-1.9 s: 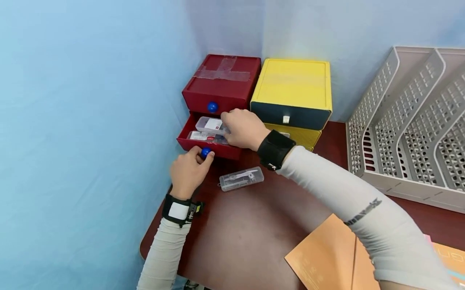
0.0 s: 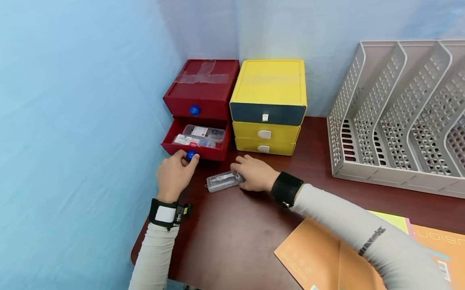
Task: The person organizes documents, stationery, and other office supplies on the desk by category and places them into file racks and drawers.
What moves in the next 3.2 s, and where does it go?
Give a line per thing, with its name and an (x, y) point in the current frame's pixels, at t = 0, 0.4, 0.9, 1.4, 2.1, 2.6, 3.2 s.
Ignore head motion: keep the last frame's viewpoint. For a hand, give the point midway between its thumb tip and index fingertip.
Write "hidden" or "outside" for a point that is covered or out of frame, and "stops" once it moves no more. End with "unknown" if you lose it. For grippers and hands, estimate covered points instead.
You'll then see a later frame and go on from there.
clear plastic compass case: (225, 180) (228, 182) (234, 159) (200, 130) (198, 132) (202, 132) (202, 132)
right hand: (238, 180) (241, 182) (248, 161) (210, 134) (210, 134) (211, 139) (278, 155)

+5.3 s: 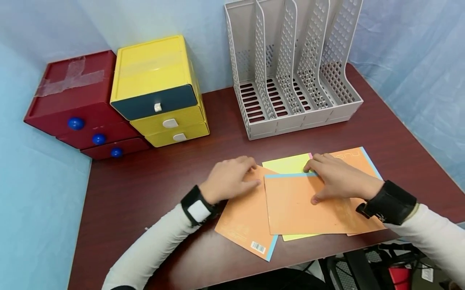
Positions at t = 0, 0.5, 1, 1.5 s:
orange notebook with blue spine: (309, 205) (306, 195) (297, 189) (289, 168)
left hand: (258, 175) (271, 178) (267, 169) (279, 131)
right hand: (308, 187) (311, 178) (325, 171) (318, 178)

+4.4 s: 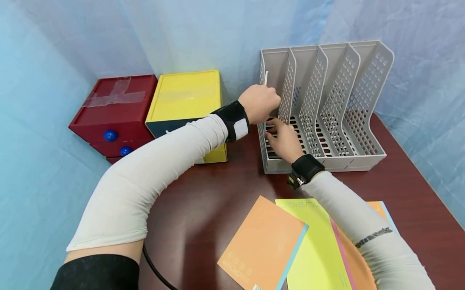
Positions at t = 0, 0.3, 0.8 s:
orange notebook with blue spine: (265, 101) (266, 119) (265, 111)

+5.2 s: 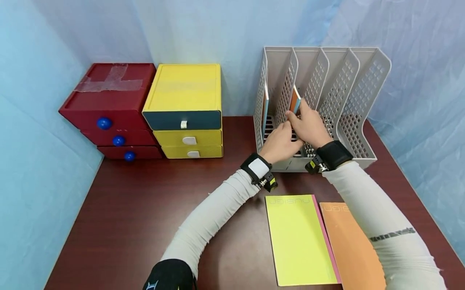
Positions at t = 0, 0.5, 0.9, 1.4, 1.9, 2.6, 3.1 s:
yellow notebook with pink spine: (302, 239) (302, 239) (302, 239) (304, 238) (304, 241) (309, 223) (324, 197)
left hand: (298, 129) (293, 133) (297, 188) (288, 207) (286, 208) (284, 190) (308, 158)
right hand: (292, 111) (296, 107) (311, 125) (315, 214) (309, 211) (335, 197) (349, 195)

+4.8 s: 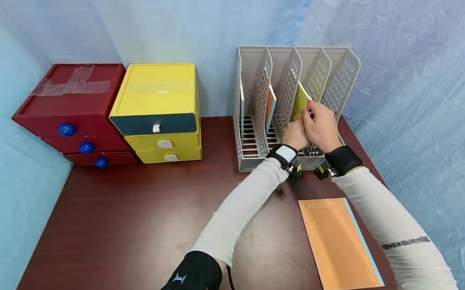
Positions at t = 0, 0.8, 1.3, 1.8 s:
left hand: (306, 124) (315, 131) (312, 131) (310, 126)

